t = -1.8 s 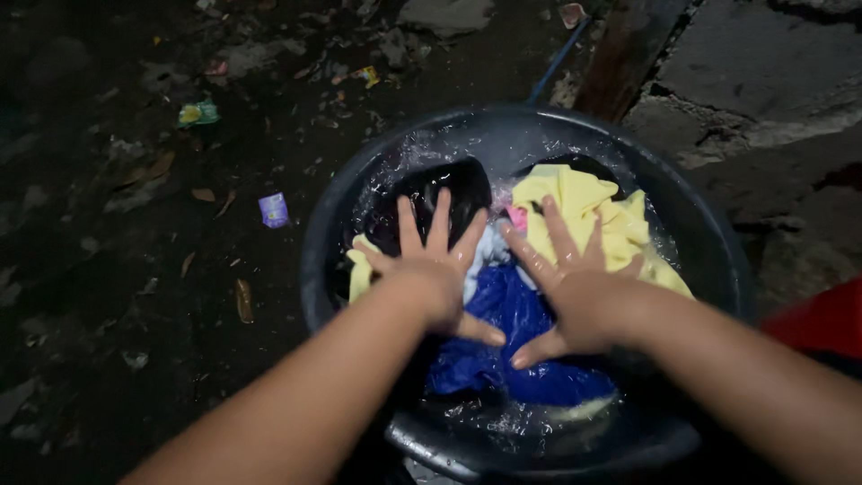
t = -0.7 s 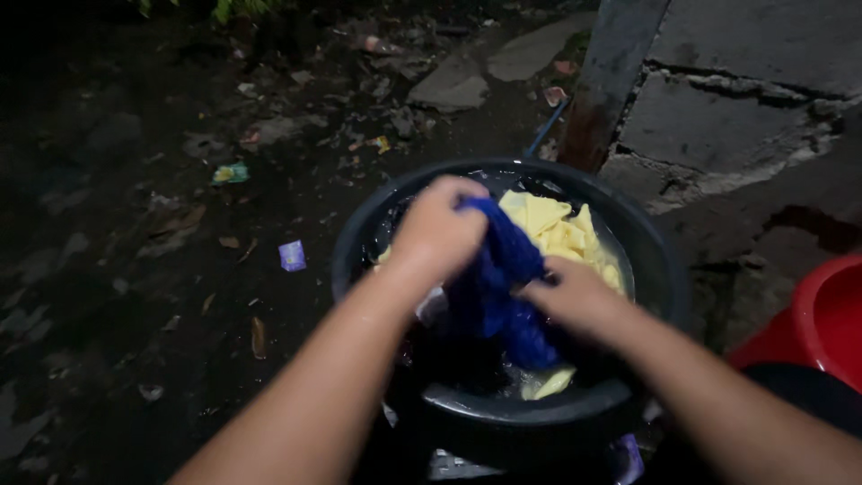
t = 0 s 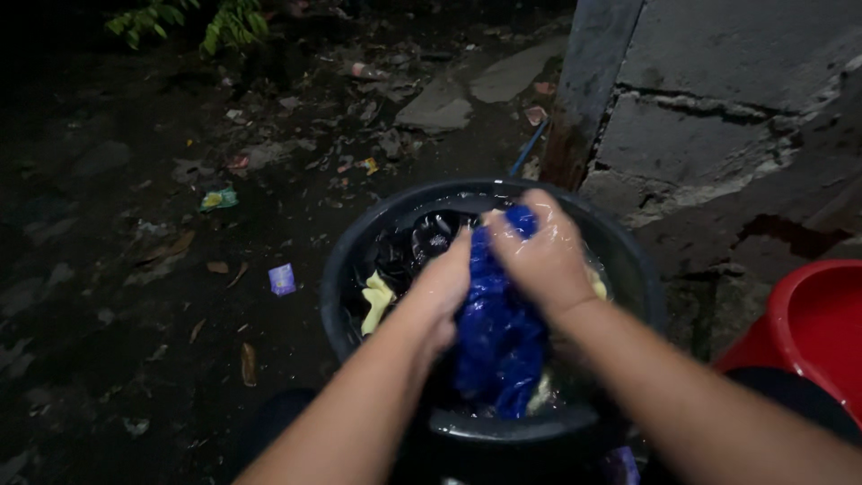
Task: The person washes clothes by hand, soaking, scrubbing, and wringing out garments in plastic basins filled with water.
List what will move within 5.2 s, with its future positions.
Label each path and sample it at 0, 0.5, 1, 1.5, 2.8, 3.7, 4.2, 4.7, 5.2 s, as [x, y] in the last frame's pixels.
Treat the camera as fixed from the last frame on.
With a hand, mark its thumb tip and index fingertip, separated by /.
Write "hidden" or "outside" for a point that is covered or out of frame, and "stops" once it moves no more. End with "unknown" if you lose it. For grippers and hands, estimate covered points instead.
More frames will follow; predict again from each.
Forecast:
royal blue garment: [498, 317] [510, 334] [509, 345] [517, 321] [517, 351] [531, 310] [547, 249] [523, 210] [498, 317]
left hand: [465, 227]/[490, 249] [501, 359]/[479, 278] [493, 340]/[472, 278] [468, 235]/[476, 230] [490, 362]/[479, 329] [496, 271]/[503, 257] [477, 213]/[500, 217] [424, 176]/[427, 173] [486, 340]/[466, 296]
right hand: [488, 228]/[514, 224] [507, 374]/[509, 276] [515, 336]/[508, 273] [536, 314]/[534, 258] [528, 363]/[519, 333] [524, 237]/[522, 246] [625, 93]/[579, 114] [645, 133]/[640, 107] [538, 360]/[505, 303]

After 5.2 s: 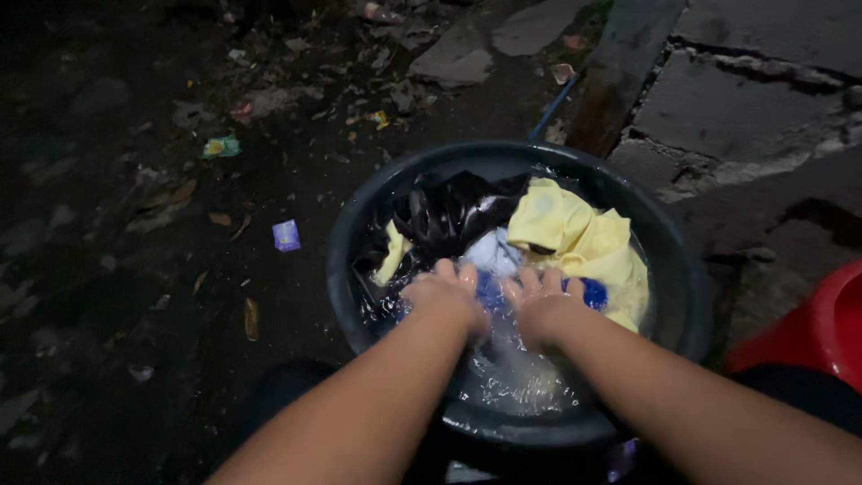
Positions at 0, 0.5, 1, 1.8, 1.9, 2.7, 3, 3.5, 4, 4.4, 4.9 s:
royal blue garment: [496, 292] [494, 271] [475, 240] [506, 282] [512, 282] [514, 211] [524, 281] [520, 261] [481, 252] [536, 207] [535, 280]
left hand: [483, 317]/[462, 269] [528, 207]/[510, 217] [455, 198]/[492, 201] [520, 327]/[480, 245] [512, 332]/[478, 247] [440, 184]/[482, 175] [500, 218]/[541, 238] [439, 195]/[442, 198] [512, 264]/[502, 256] [470, 147]/[506, 154] [519, 174]/[514, 201]
right hand: [537, 337]/[504, 277] [508, 320]/[507, 265] [442, 229]/[448, 221] [509, 322]/[504, 246] [511, 319]/[504, 245] [607, 121]/[532, 140] [504, 188]/[506, 199] [567, 187]/[591, 183] [514, 281]/[516, 262] [541, 133]/[549, 139] [538, 207]/[550, 182]

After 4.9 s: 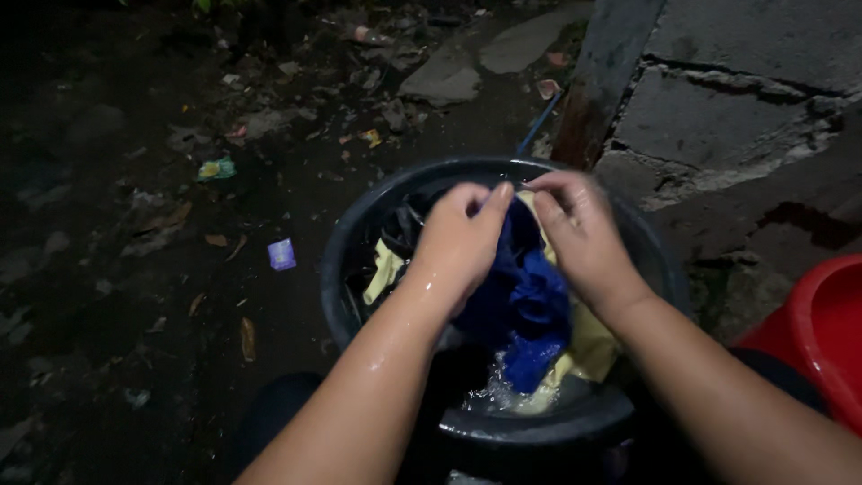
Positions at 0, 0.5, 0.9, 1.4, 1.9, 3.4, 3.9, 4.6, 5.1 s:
royal blue garment: [519, 290] [515, 265] [529, 296] [504, 304] [532, 245] [556, 237] stops
pale blue-grey garment: [468, 252] [468, 252] [468, 252] [468, 252] [474, 309] [460, 229] [439, 268] [458, 281] [428, 270]
left hand: [505, 189]/[501, 215] [418, 203]/[477, 210] [500, 239]/[512, 252] [491, 371]/[479, 298] [534, 382]/[526, 323] [413, 161]/[422, 186] [471, 231]/[496, 233] [469, 278]/[464, 256] [418, 255]/[396, 214]
right hand: [525, 220]/[535, 196] [518, 224]/[510, 216] [542, 212]/[565, 200] [519, 355]/[496, 280] [559, 217]/[558, 191] [525, 250]/[515, 227] [432, 275]/[444, 256] [533, 340]/[539, 280] [506, 334]/[501, 287]

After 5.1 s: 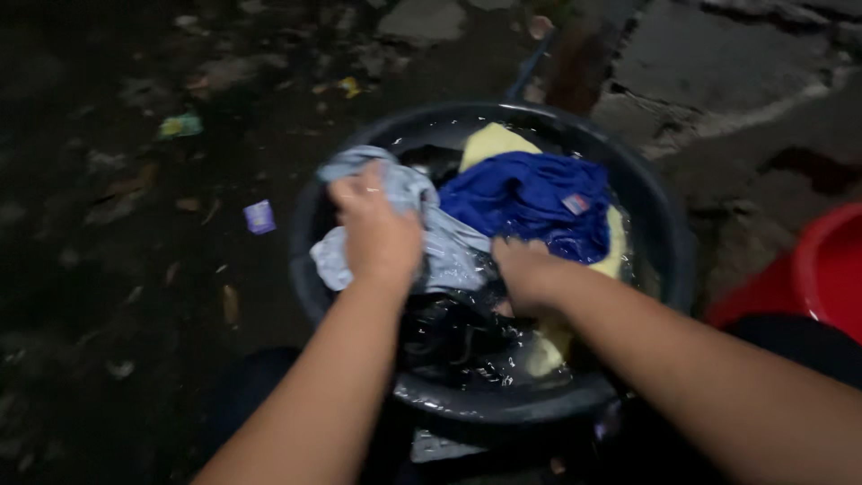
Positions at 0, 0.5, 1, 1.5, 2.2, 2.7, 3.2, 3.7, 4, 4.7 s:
royal blue garment: [528, 202] [502, 203] [535, 224] [532, 59] [484, 249] [480, 256] [511, 288] stops
pale blue-grey garment: [418, 229] [435, 271] [470, 308] [466, 277] [480, 331] stops
pink and lilac garment: hidden hidden hidden hidden [484, 181] [512, 220] [508, 193] [570, 74] [492, 180] [443, 238]
pale yellow garment: [599, 256] [599, 256] [599, 256] [599, 256] [572, 225] [587, 261] [593, 294] stops
left hand: [408, 212]/[383, 164] [519, 322]/[511, 287] [468, 284]/[445, 205] [430, 288]/[415, 198] [490, 251]/[478, 210] [454, 266]/[479, 237] [470, 192]/[474, 187] [452, 106]/[533, 118] [425, 87]/[470, 103] [515, 257]/[483, 203]
right hand: [501, 300]/[497, 249] [531, 196]/[542, 177] [528, 270]/[500, 229] [577, 37]/[580, 8] [511, 210]/[512, 158] [562, 273]/[567, 266] [529, 140]/[525, 134] outside/[566, 17] [539, 111]/[535, 118] [536, 284]/[545, 223]

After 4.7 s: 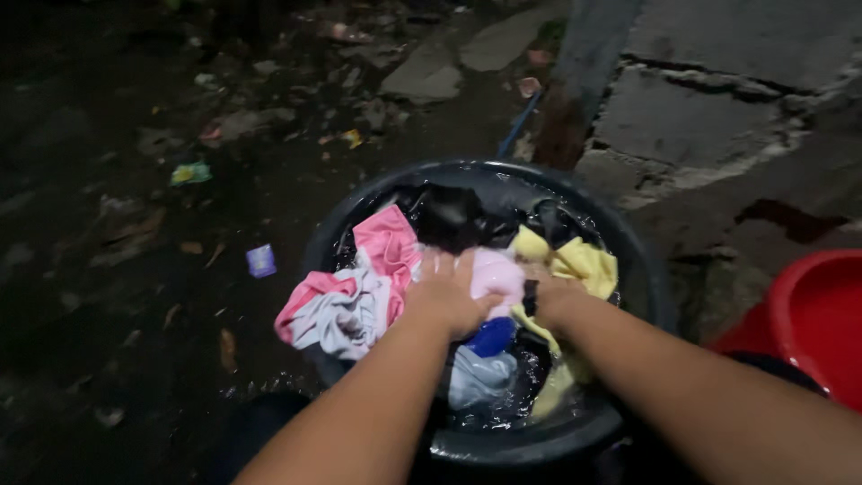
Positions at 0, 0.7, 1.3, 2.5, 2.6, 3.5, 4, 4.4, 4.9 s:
pink and lilac garment: [431, 283] [475, 217] [481, 292] [468, 182] [455, 194] [494, 286] [479, 287] [474, 295] [478, 239]
left hand: [499, 299]/[467, 249] [394, 87]/[438, 106] [448, 226]/[418, 216] [398, 81]/[425, 91] [344, 96]/[384, 103] [463, 215]/[442, 220] [491, 310]/[455, 250] [478, 284]/[460, 265] [446, 208]/[479, 208]
right hand: [523, 323]/[528, 263] [543, 179]/[518, 170] [513, 253]/[536, 191] [510, 240]/[491, 221] [554, 190]/[522, 186] [517, 234]/[535, 211] [486, 312]/[490, 254] [483, 263]/[485, 257] [520, 175]/[479, 195]

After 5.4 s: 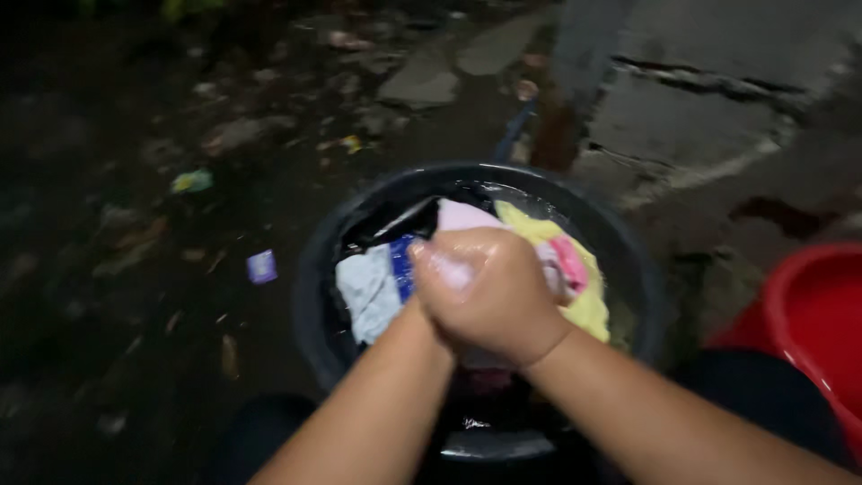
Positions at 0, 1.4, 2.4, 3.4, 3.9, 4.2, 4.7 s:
pink and lilac garment: [478, 256] [481, 203] [495, 276] [452, 236] [499, 290] [468, 238] [442, 287]
left hand: [467, 194]/[515, 207] [444, 101]/[468, 106] [489, 290]/[480, 257] [453, 214]/[479, 225] [490, 238]/[506, 229] [433, 151]/[445, 143] [456, 225]/[484, 226]
right hand: [458, 250]/[454, 245] [511, 260]/[503, 242] [480, 207]/[494, 178] [411, 234]/[429, 257] [494, 161]/[511, 168] [480, 209]/[479, 189] [416, 246]/[423, 248]

